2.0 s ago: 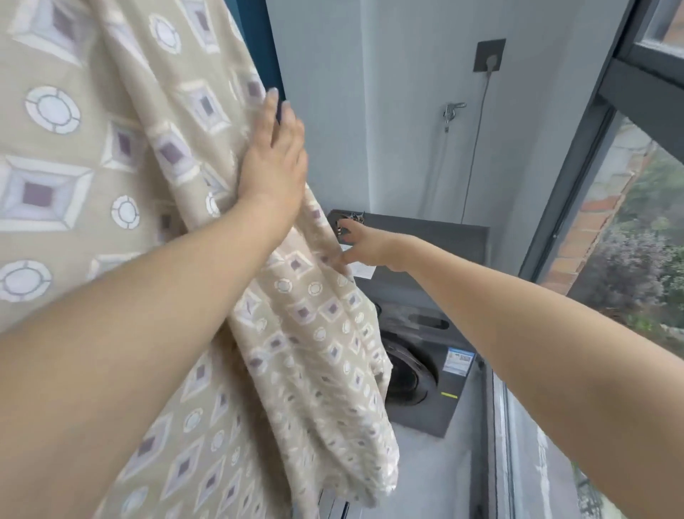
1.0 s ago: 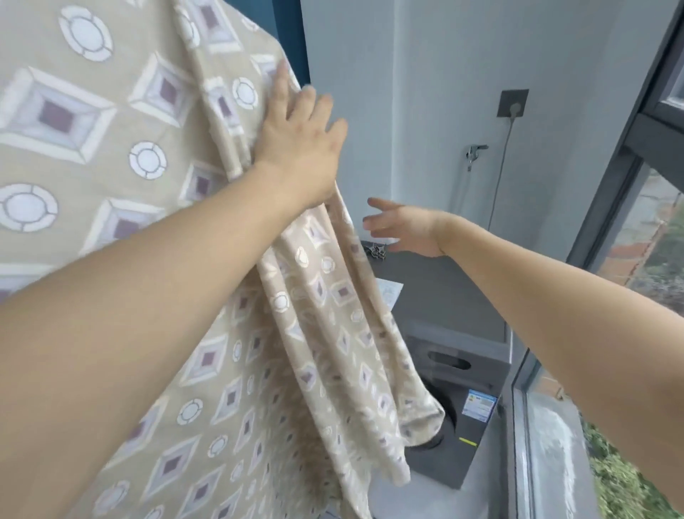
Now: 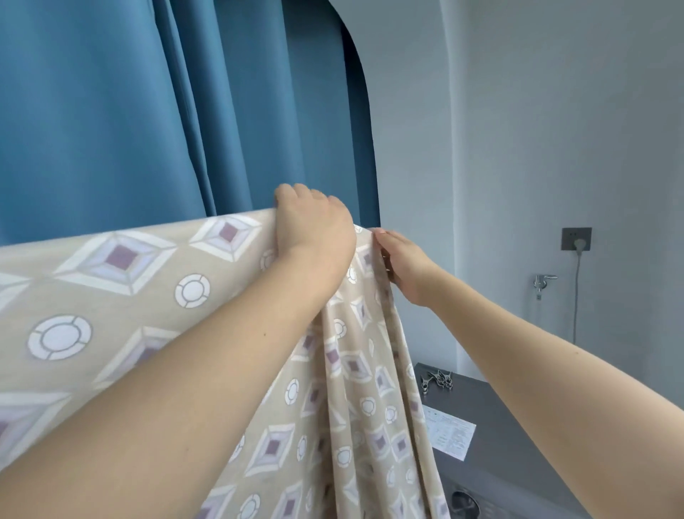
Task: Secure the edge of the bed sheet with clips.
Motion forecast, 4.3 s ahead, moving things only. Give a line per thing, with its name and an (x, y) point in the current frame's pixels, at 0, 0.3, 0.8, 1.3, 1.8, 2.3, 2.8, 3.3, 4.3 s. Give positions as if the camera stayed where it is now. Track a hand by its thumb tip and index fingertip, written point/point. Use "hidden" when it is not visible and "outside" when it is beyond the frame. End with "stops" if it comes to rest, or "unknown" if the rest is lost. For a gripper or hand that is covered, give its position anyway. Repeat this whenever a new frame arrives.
beige patterned bed sheet: (256, 364) (255, 343) (218, 346) stops
metal spring clip: (425, 383) (425, 383) (425, 383) (425, 383) (421, 382) (414, 379) (437, 341) (462, 310) (410, 222)
metal spring clip: (437, 378) (437, 378) (437, 378) (437, 378) (433, 376) (447, 375) (468, 341) (494, 334) (455, 263)
metal spring clip: (446, 380) (446, 380) (446, 380) (446, 380) (438, 376) (451, 373) (474, 341) (504, 331) (452, 285)
left hand: (325, 215)/(322, 211) (408, 264)/(402, 245) (438, 351)/(426, 340) (430, 374)/(417, 371) (420, 386)/(414, 388) (415, 384)/(415, 387) (439, 347)/(443, 349) (468, 301)/(466, 317) (417, 199)/(391, 201)
right hand: (375, 233)/(361, 239) (436, 284)/(430, 282) (499, 367)/(496, 358) (465, 365)/(463, 361) (438, 378)/(443, 374) (449, 381)/(454, 380) (466, 345)/(471, 343) (482, 331)/(493, 334) (422, 258)/(434, 257)

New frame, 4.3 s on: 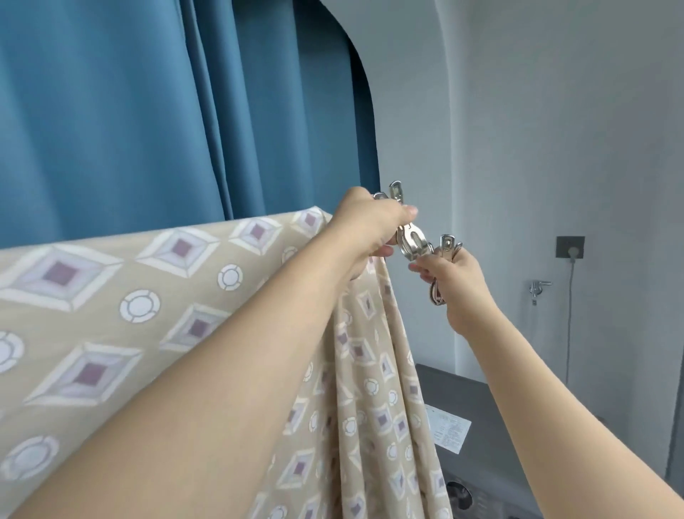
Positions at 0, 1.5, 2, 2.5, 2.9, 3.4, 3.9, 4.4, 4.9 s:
beige patterned bed sheet: (214, 332) (299, 335) (302, 354) (292, 361) (291, 371) (288, 373) (292, 374) (296, 358) (296, 358)
metal spring clip: (406, 227) (358, 211) (392, 286) (391, 306) (382, 325) (378, 324) (371, 322) (413, 302) (420, 299)
metal spring clip: (444, 262) (395, 285) (403, 373) (374, 389) (372, 391) (366, 391) (368, 393) (443, 335) (452, 326)
metal spring clip: (441, 280) (393, 299) (406, 380) (375, 397) (374, 400) (368, 400) (371, 402) (426, 347) (432, 337)
left hand: (412, 207)/(391, 208) (377, 198)/(370, 201) (409, 276)/(408, 268) (407, 294)/(407, 290) (401, 318)/(398, 312) (392, 313)/(382, 315) (385, 322)/(383, 314) (418, 290)/(415, 282) (441, 278)/(425, 283)
right hand: (416, 257)/(427, 257) (370, 286)/(394, 290) (376, 378)/(405, 385) (365, 390)/(379, 393) (365, 391)/(375, 392) (359, 402)/(371, 393) (367, 402)/(371, 391) (417, 325)/(424, 328) (425, 311)/(438, 325)

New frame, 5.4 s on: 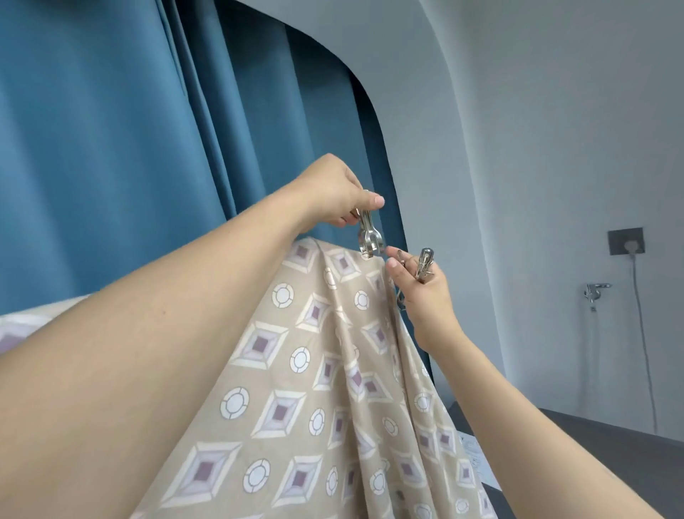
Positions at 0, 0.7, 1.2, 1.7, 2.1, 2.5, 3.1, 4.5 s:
beige patterned bed sheet: (299, 385) (293, 380) (275, 383) outside stops
metal spring clip: (368, 232) (334, 234) (328, 253) (318, 235) (318, 235) (318, 235) (318, 235) hidden
metal spring clip: (422, 268) (372, 262) (387, 252) (353, 240) (196, 278) outside outside hidden
metal spring clip: (428, 326) (379, 265) (373, 254) (366, 239) (214, 286) outside outside hidden
left hand: (384, 203)/(367, 208) (353, 206)/(333, 212) (354, 232)/(323, 230) (278, 228)/(281, 211) (83, 311)/(133, 246) outside unknown
right hand: (388, 262)/(389, 252) (341, 276)/(370, 274) (359, 256)/(361, 260) (341, 258)/(358, 248) (207, 303)/(206, 284) outside outside unknown

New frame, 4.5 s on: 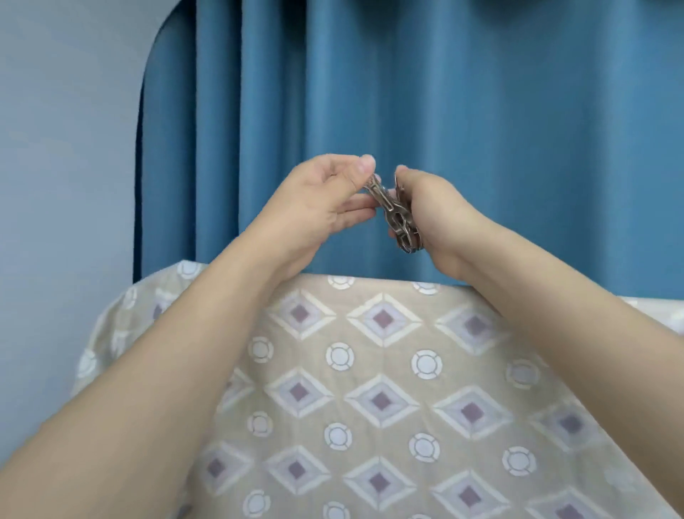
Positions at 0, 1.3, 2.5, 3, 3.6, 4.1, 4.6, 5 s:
beige patterned bed sheet: (374, 396) (374, 396) (374, 396) (374, 396) (374, 396) (183, 496) (187, 479) (196, 477)
metal spring clip: (391, 210) (159, 279) (142, 272) stops
metal spring clip: (407, 219) (228, 244) (38, 371) (29, 431) outside outside outside outside
left hand: (367, 163)/(374, 174) (155, 228)/(159, 240) outside outside outside outside outside outside
right hand: (400, 165)/(382, 195) (210, 252)/(214, 260) (44, 385)/(51, 349) (33, 440)/(63, 424) (0, 477)/(36, 428) (74, 449)/(86, 436) (49, 350)/(53, 345) (78, 434)/(96, 432)

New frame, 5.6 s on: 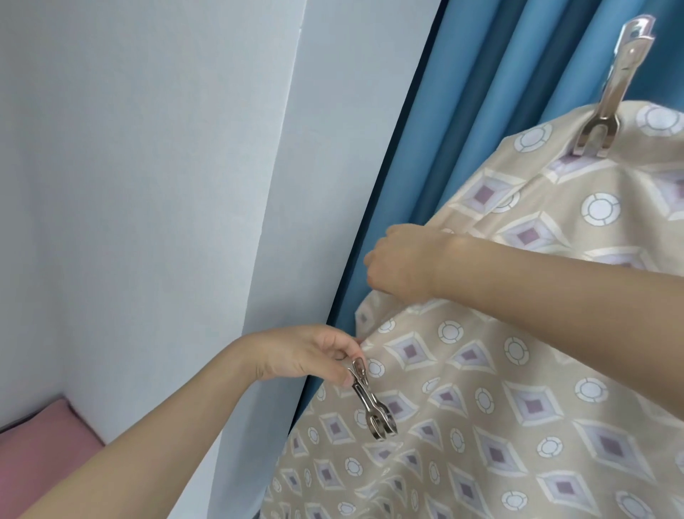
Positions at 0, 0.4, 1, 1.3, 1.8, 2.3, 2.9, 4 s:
beige patterned bed sheet: (502, 353) (508, 357) (502, 367) (504, 378) (497, 373) (503, 377) (501, 381) (543, 348)
metal spring clip: (371, 401) (367, 414) (362, 387) (340, 367) (341, 340) (366, 353) (370, 363) (364, 362)
left hand: (355, 386)/(370, 377) (351, 395)/(362, 388) (348, 377)/(351, 370) (331, 365)/(333, 358) (330, 335)/(333, 327) (355, 337)/(357, 334) (358, 367)/(360, 349) (356, 367)/(362, 346)
right hand: (386, 275)/(387, 283) (414, 343)/(434, 304) (387, 299)/(397, 306) (384, 345)/(389, 320) (384, 354)/(394, 331) (399, 352)/(401, 330) (400, 347)/(400, 330) (406, 344)/(399, 323)

